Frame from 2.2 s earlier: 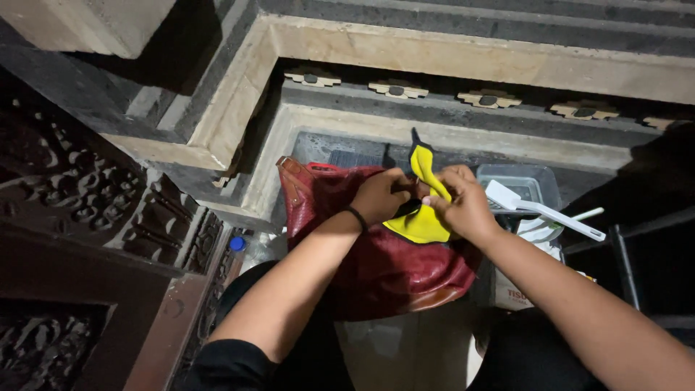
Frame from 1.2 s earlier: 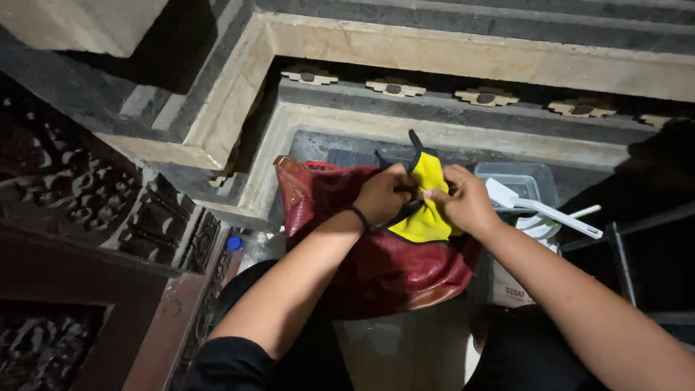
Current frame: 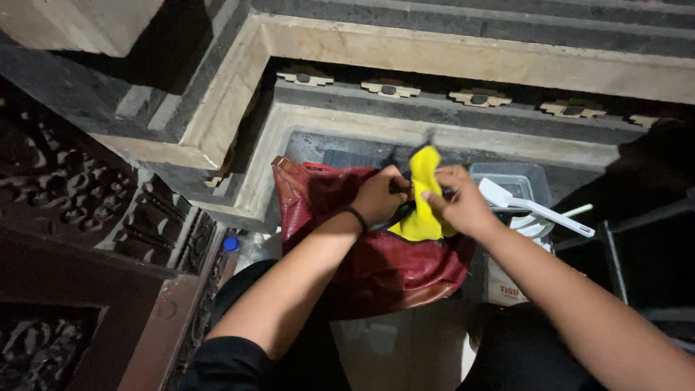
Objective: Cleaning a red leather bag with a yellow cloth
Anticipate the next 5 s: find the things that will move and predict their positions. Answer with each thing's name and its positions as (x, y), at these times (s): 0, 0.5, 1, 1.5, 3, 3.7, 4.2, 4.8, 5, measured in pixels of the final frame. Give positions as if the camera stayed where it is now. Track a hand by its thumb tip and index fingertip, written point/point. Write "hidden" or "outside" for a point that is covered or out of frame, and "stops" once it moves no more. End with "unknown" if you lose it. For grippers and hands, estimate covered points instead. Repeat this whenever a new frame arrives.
yellow cloth: (424, 202) (437, 200) (421, 207) (430, 203) (425, 221) (425, 223) stops
left hand: (408, 196)/(407, 187) (407, 199)/(410, 191) (413, 213)/(412, 207) (407, 220)/(408, 217) (409, 210)/(409, 213) (413, 208)/(412, 208) (406, 206)/(411, 193) (415, 211)/(412, 210) (410, 216)/(412, 213)
right hand: (428, 198)/(430, 184) (456, 176)/(456, 175) (426, 209)/(422, 196) (449, 177)/(438, 178) (416, 202)/(413, 196) (413, 193)/(410, 185) (413, 201)/(413, 190) (416, 204)/(417, 194) (415, 202)/(413, 189)

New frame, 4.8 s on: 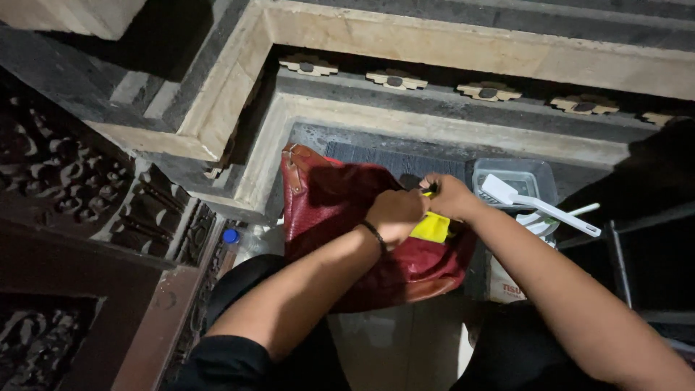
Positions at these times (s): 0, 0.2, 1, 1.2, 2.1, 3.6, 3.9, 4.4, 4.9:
left hand: (419, 207)/(416, 206) (413, 213)/(416, 209) (413, 207)/(414, 205) (428, 200)/(421, 212) (410, 204)/(412, 197) (406, 204)/(410, 199) (412, 206)/(417, 192) (405, 210)/(414, 189) (402, 202)/(414, 186)
right hand: (420, 200)/(421, 190) (419, 198)/(417, 185) (417, 200)/(425, 179) (425, 190)/(433, 176) (426, 203)/(422, 193) (427, 207)/(422, 199) (430, 198)/(422, 193) (430, 197)/(422, 187) (437, 196)/(428, 187)

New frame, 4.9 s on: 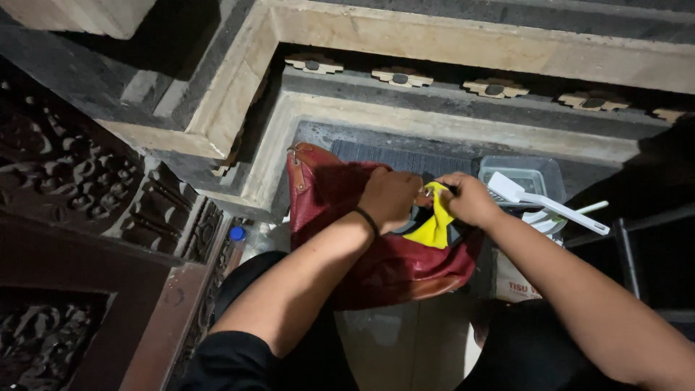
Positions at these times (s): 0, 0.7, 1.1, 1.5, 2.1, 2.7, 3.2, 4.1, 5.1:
left hand: (409, 199)/(420, 183) (419, 189)/(417, 187) (417, 195)/(418, 179) (419, 197)/(420, 178) (416, 191)/(418, 175) (406, 196)/(415, 167) (414, 194)/(418, 173) (414, 195)/(415, 170) (412, 196)/(413, 171)
right hand: (444, 193)/(434, 184) (421, 193)/(422, 180) (429, 188)/(429, 189) (421, 198)/(427, 189) (422, 195)/(429, 186) (426, 197)/(434, 192) (425, 195)/(430, 191) (435, 188)/(439, 182) (437, 187)/(429, 175)

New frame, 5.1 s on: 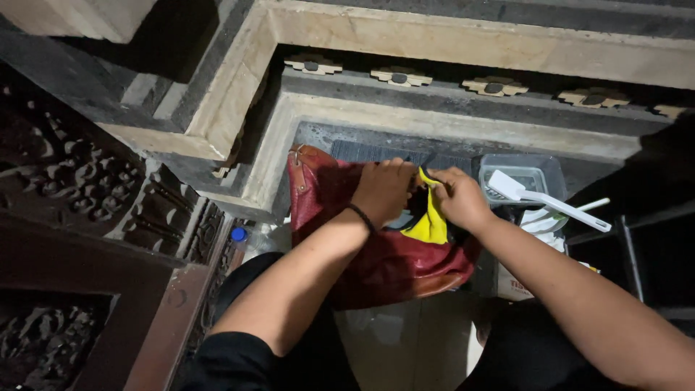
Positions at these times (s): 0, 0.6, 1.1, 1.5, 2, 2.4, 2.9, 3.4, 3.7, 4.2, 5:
yellow cloth: (430, 215) (433, 218) (429, 222) (437, 222) (435, 225) (438, 208) (429, 207) (430, 208) (418, 207) (431, 207) (426, 199)
left hand: (411, 195)/(411, 170) (410, 199)/(412, 171) (411, 199)/(410, 170) (407, 199)/(401, 170) (405, 198)/(402, 171) (407, 193)/(405, 164) (410, 193)/(409, 164) (411, 191)/(410, 164) (415, 190)/(415, 168) (398, 204)/(400, 168) (405, 190)/(410, 165)
right hand: (436, 186)/(427, 174) (433, 197)/(440, 176) (433, 195)/(432, 181) (450, 199)/(448, 190) (438, 199)/(437, 190) (444, 180)/(449, 167) (433, 181)/(435, 165) (436, 180)/(443, 175) (414, 186)/(426, 167) (428, 178)/(425, 177) (417, 177)/(419, 163)

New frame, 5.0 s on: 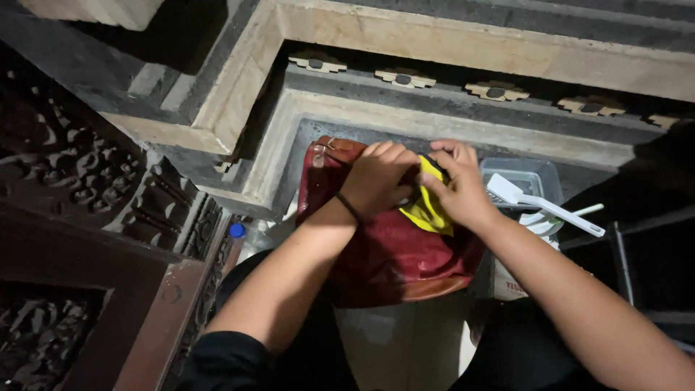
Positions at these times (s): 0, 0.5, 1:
yellow cloth: (429, 200) (445, 202) (447, 198)
left hand: (409, 190)/(414, 165) (406, 188)/(394, 157) (418, 177)/(410, 160)
right hand: (421, 178)/(424, 164) (445, 168)/(448, 167) (456, 158)/(452, 161)

